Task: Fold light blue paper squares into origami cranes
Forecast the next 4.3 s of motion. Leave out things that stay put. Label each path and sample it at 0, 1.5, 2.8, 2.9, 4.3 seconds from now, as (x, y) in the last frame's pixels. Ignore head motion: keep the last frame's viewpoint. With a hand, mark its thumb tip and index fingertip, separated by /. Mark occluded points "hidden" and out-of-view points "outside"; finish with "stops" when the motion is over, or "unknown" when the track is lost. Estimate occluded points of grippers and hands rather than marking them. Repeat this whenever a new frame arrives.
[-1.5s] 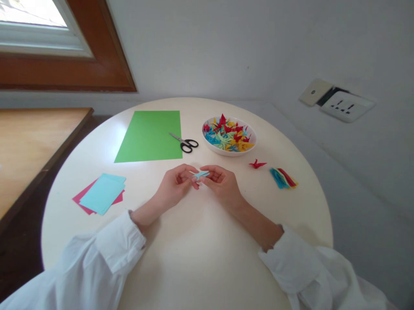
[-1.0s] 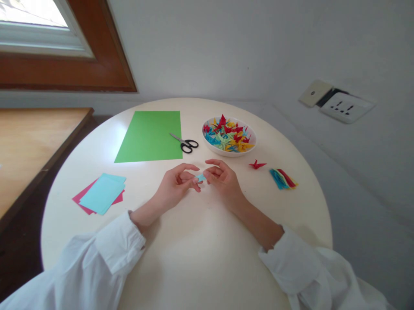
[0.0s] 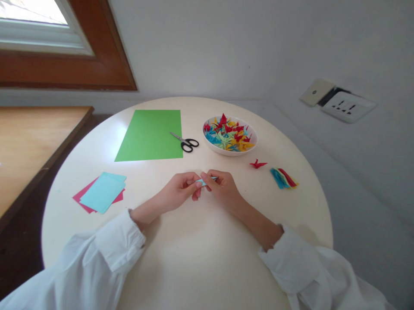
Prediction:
partly folded light blue origami crane: (202, 182) (206, 180) (199, 169) (200, 170) (195, 171)
left hand: (205, 182)/(202, 192) (204, 186)/(208, 188) (201, 176)/(194, 173) (202, 177)/(195, 176) (198, 177)/(196, 177)
right hand: (200, 173)/(208, 188) (206, 169)/(214, 185) (203, 175)/(206, 174) (199, 176)/(202, 175) (196, 178)/(195, 173)

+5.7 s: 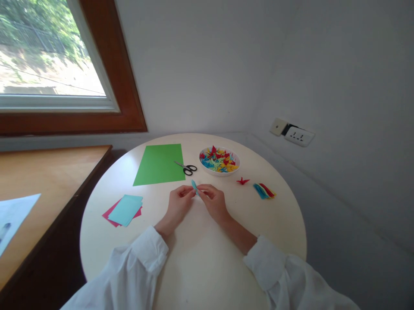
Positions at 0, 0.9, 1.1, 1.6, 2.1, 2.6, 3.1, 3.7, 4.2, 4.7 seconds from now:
partly folded light blue origami crane: (195, 187) (193, 186) (193, 186) (194, 187) (195, 188) (196, 188) (194, 190) (192, 189) (192, 189) (185, 186)
left hand: (198, 191)/(197, 189) (197, 190)/(196, 188) (197, 190)/(195, 190) (197, 190)/(195, 191) (197, 190)/(194, 191) (198, 190)/(195, 187) (198, 191)/(194, 192) (194, 187)/(191, 190) (196, 189)/(195, 190) (188, 183)/(186, 185)
right hand: (198, 191)/(195, 188) (198, 190)/(194, 188) (198, 190)/(195, 188) (198, 191)/(195, 189) (197, 192)/(197, 189) (197, 191)/(198, 189) (196, 194)/(199, 189) (195, 192)/(194, 194) (196, 192)/(195, 196) (196, 192)/(197, 197)

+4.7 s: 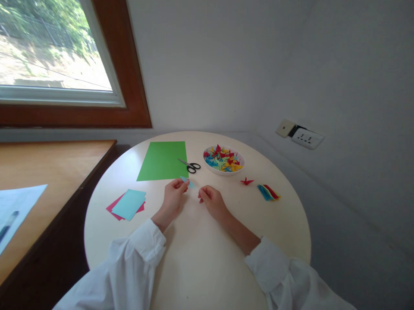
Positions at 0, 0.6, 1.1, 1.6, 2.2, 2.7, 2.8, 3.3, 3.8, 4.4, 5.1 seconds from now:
partly folded light blue origami crane: (188, 183) (196, 186) (194, 187) (191, 185) (197, 185) (194, 186) (195, 187) (200, 189) stops
left hand: (191, 181)/(189, 183) (200, 187)/(198, 189) (199, 186)/(195, 192) (194, 183)/(189, 191) (201, 188)/(200, 193) (198, 187)/(196, 191) (200, 187)/(199, 191) (203, 191)/(198, 186) (203, 191)/(200, 190) (202, 192)/(199, 189) (200, 190)/(197, 190)

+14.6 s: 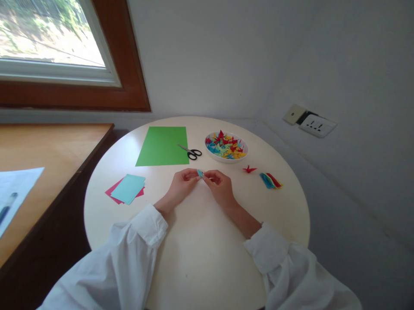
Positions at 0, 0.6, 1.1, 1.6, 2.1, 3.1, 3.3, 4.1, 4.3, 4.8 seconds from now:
partly folded light blue origami crane: (201, 174) (201, 173) (199, 175) (200, 176) (200, 177) (200, 178) stops

